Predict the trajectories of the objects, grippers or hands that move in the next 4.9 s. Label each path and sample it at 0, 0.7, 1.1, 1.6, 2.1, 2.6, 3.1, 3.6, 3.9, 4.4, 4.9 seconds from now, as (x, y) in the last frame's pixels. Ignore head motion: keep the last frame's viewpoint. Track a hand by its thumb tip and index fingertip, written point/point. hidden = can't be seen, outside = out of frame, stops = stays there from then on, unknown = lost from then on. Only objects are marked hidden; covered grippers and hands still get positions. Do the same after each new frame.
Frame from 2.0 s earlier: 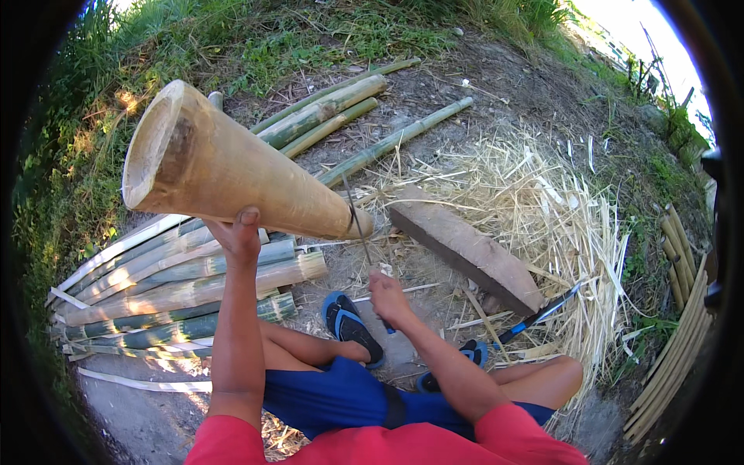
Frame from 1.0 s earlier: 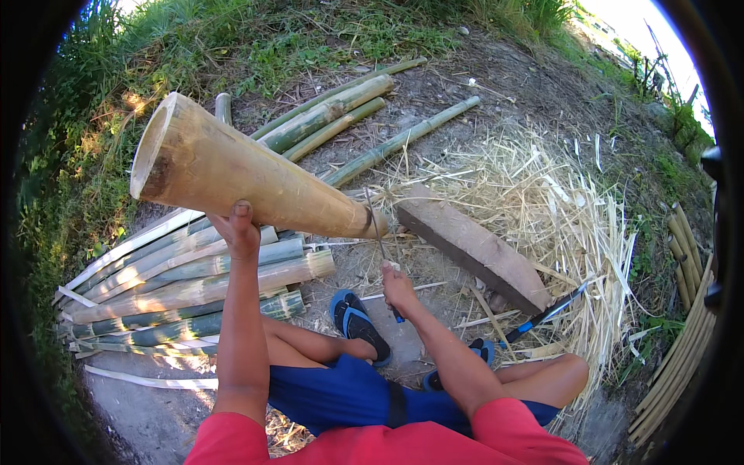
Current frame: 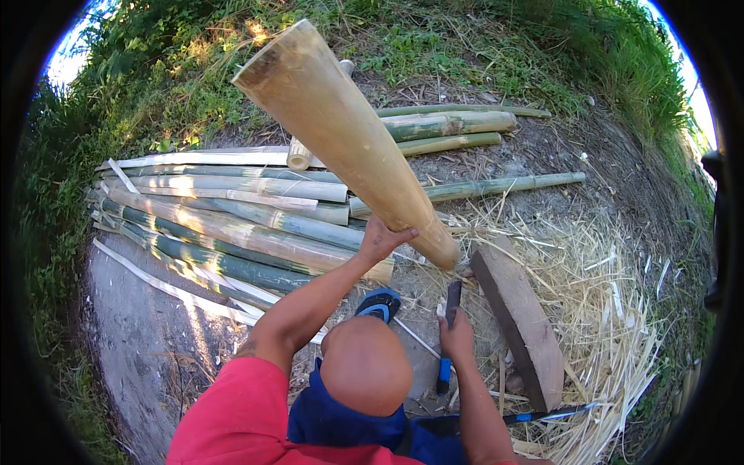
pale scraped bamboo tube: (360, 151) (343, 132) (324, 93) (331, 115) stops
thick green and tan bamboo tube: (448, 124) (448, 124) (448, 124) (431, 130) (425, 190) (449, 167) (549, 179) (564, 203) (558, 211) (543, 248) (560, 254)
machete with blue handle: (451, 312) (448, 319) (448, 319) (448, 319) (448, 319) (448, 319) (444, 323) (484, 324) (595, 313) (663, 264) (632, 300)
left hand: (416, 233)/(407, 210) (328, 144)/(325, 150) (320, 151)/(317, 135) (387, 131)/(377, 135) (392, 225)/(389, 210) (455, 187)/(444, 143) (583, 186)/(576, 154) (599, 235)/(624, 129) (584, 267)/(606, 154) (560, 338)/(602, 238) (574, 342)/(614, 249)
right hand: (440, 321)/(454, 310) (348, 210)/(371, 191) (344, 175)/(350, 168) (396, 204)/(396, 208) (471, 154)/(446, 153) (527, 198)/(492, 175) (430, 363)/(447, 357) (470, 368)/(477, 366) (541, 371)/(552, 362) (606, 373)/(631, 357) (588, 378)/(606, 370)

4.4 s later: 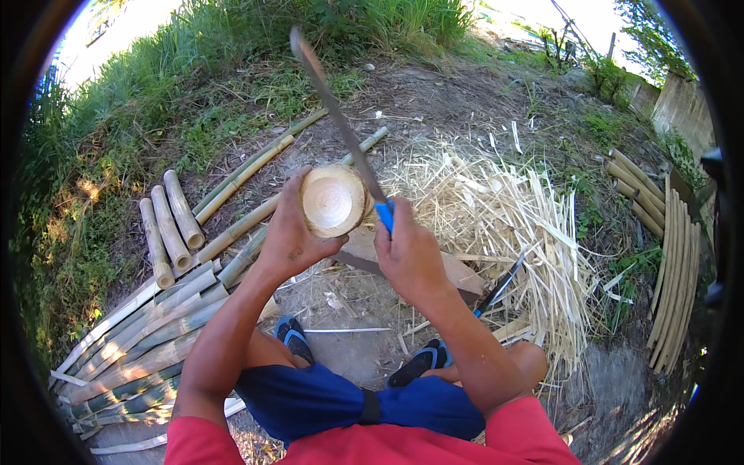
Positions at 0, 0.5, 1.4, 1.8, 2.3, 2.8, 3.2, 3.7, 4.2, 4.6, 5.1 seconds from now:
thick green and tan bamboo tube: (332, 202) (353, 196) (364, 198) (362, 198) (352, 204) (350, 206) (348, 209) (341, 212) (344, 215) (345, 215) (351, 214)
machete with blue handle: (349, 139) (383, 174) (495, 127) (464, 125) (464, 128) (418, 129) (420, 137) (383, 137) (374, 139) (380, 180) (378, 156)
left hand: (340, 237)/(303, 168) (359, 231)/(321, 165) (375, 231)/(336, 167) (374, 232)/(335, 167) (352, 238)/(330, 167) (350, 241)/(327, 170) (346, 245)/(324, 174) (330, 250)/(316, 179) (337, 253)/(322, 181) (343, 250)/(319, 183) (357, 247)/(329, 180)
right hand: (382, 224)/(397, 199) (407, 241)/(420, 225) (433, 224)/(455, 201) (425, 231)/(442, 212) (440, 239)/(460, 214) (408, 229)/(424, 208) (410, 241)/(426, 219) (411, 250)/(427, 224) (403, 249)/(416, 232) (402, 255)/(413, 241) (403, 253)/(417, 233)

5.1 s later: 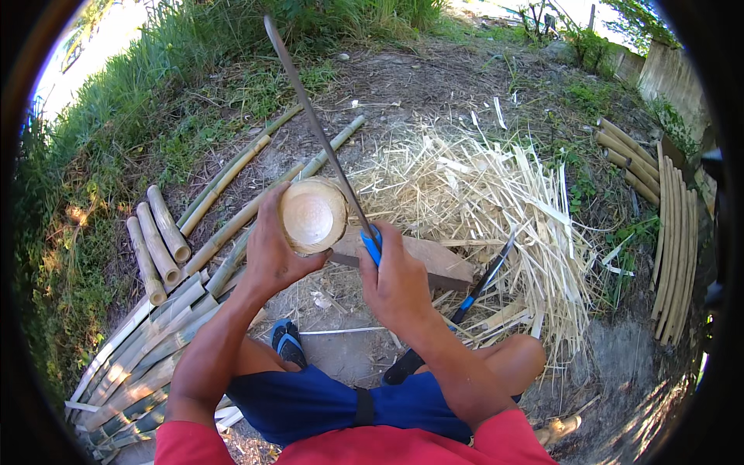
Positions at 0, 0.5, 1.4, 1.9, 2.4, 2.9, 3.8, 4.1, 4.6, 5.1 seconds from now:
thick green and tan bamboo tube: (314, 215) (315, 215) (302, 200) (279, 168) (243, 163) (191, 213) (187, 256) (190, 248) (217, 227) (225, 219)
machete with blue handle: (328, 151) (329, 146) (355, 200) (364, 215) (338, 255) (328, 280) (304, 282) (261, 232) (293, 247) (345, 285)
left hand: (321, 250)/(281, 183) (322, 250)/(282, 183) (302, 235)/(261, 171) (281, 186)/(225, 150) (246, 162)/(194, 146) (201, 205)/(161, 181) (144, 273)/(145, 248) (165, 272)/(162, 256) (217, 240)/(204, 198) (227, 213)/(200, 187)
right hand: (364, 254)/(379, 231) (359, 251)/(374, 227) (369, 240)/(377, 233) (362, 253)/(371, 253) (342, 285)/(347, 285) (336, 310)/(343, 310) (324, 321)/(333, 318) (297, 296)/(301, 276) (303, 272)/(308, 260) (359, 318)/(364, 317)

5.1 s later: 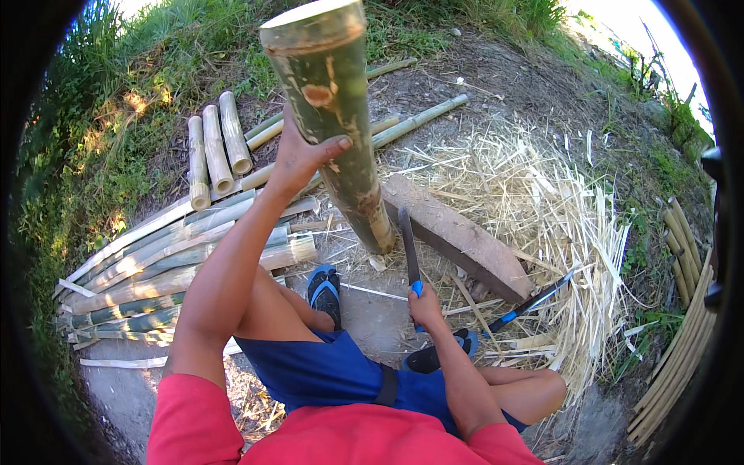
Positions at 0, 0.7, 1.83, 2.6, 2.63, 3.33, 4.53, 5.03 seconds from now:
thick green and tan bamboo tube: (339, 145) (411, 115) (511, 139) (520, 148) (519, 149) (513, 137) (498, 145) (493, 135)
machete with blue handle: (410, 256) (469, 252) (488, 277) (521, 217) (536, 202) (602, 198) (498, 231) (496, 243)
left hand: (350, 140)/(317, 101) (434, 60)/(364, 28) (525, 153)/(489, 116) (536, 164)/(507, 127) (536, 163)/(506, 127) (530, 157)/(500, 121) (504, 148)/(488, 122) (500, 141)/(484, 116)
right hand: (412, 293)/(416, 294) (458, 294)/(461, 295) (471, 315)/(473, 315) (510, 260)/(518, 257) (519, 253)/(527, 250) (552, 245)/(557, 243) (495, 263)/(504, 263) (495, 260)/(503, 261)

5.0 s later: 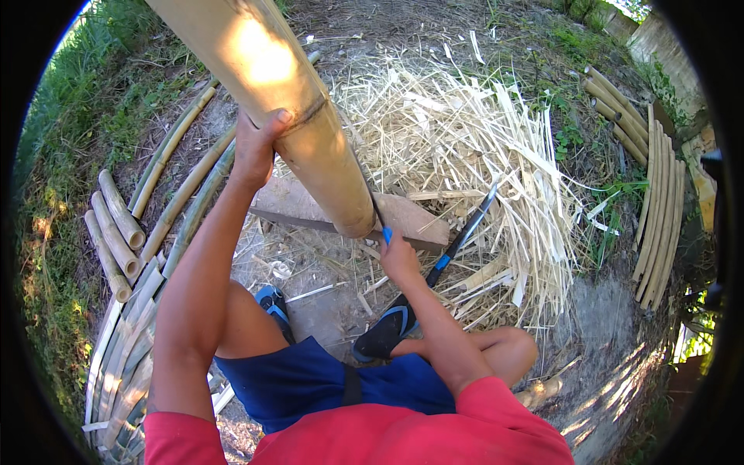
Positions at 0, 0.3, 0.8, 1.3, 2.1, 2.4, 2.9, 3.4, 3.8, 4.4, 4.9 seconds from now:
thick green and tan bamboo tube: (286, 102) (285, 105) (264, 117) (265, 115) (278, 114) (284, 113) (277, 112) (260, 115) (253, 116) (256, 119) (237, 130)
machete with blue handle: (375, 206) (414, 113) (388, 141) (388, 154) (376, 211) (395, 140) (389, 155) (381, 188) (374, 200) (381, 204) (391, 219)
left hand: (286, 110)/(275, 84) (283, 118)/(273, 91) (251, 130)/(256, 107) (265, 132)/(258, 108) (285, 130)/(267, 102) (288, 137)/(270, 103) (290, 138)/(269, 103) (269, 131)/(245, 107) (265, 132)/(237, 110) (267, 141)/(248, 114) (213, 125)/(218, 102)
right hand: (382, 225)/(395, 221) (405, 199)/(414, 197) (392, 219)/(402, 209) (390, 225)/(402, 215) (386, 237)/(398, 230) (396, 220)/(409, 210) (395, 225)/(407, 217) (389, 238)/(400, 232) (381, 244)/(393, 238) (387, 249)/(397, 248) (394, 267)/(403, 265)

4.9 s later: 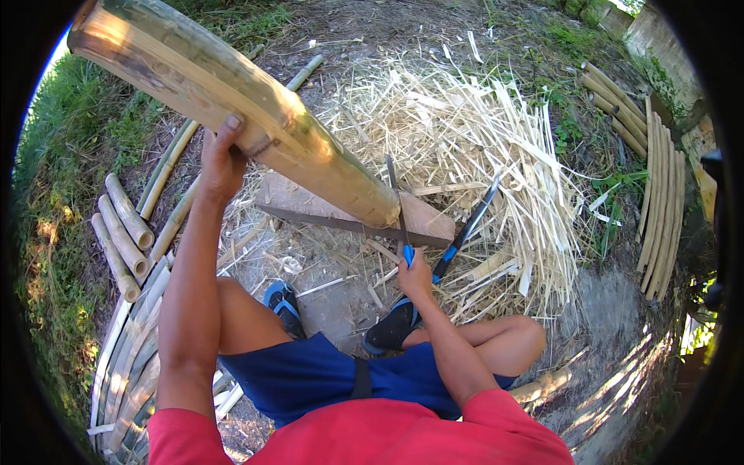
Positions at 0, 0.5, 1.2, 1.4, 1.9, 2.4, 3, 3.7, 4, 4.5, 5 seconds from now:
thick green and tan bamboo tube: (256, 122) (287, 123) (292, 114) (293, 115) (295, 118) (295, 118) (303, 117) (300, 118) (291, 119) (271, 119) (298, 117)
machete with blue handle: (399, 212) (376, 186) (414, 165) (430, 145) (426, 130) (423, 141) (400, 175) (408, 209) (395, 150) (404, 211) (422, 123)
left hand: (235, 115)/(237, 97) (268, 111)/(248, 89) (292, 101)/(241, 86) (298, 97)/(244, 83) (285, 113)/(263, 84) (272, 124)/(268, 94) (282, 126)/(275, 91) (284, 110)/(263, 86) (266, 124)/(262, 96) (273, 110)/(239, 95) (285, 115)/(264, 87)
right hand: (403, 258)/(411, 256) (397, 243)/(410, 231) (421, 228)/(432, 217) (419, 222)/(431, 213) (420, 222)/(433, 211) (423, 225)/(435, 214) (414, 238)/(425, 230) (414, 249)/(425, 244) (410, 235)/(422, 228) (410, 257)/(418, 254) (424, 224)/(433, 207)

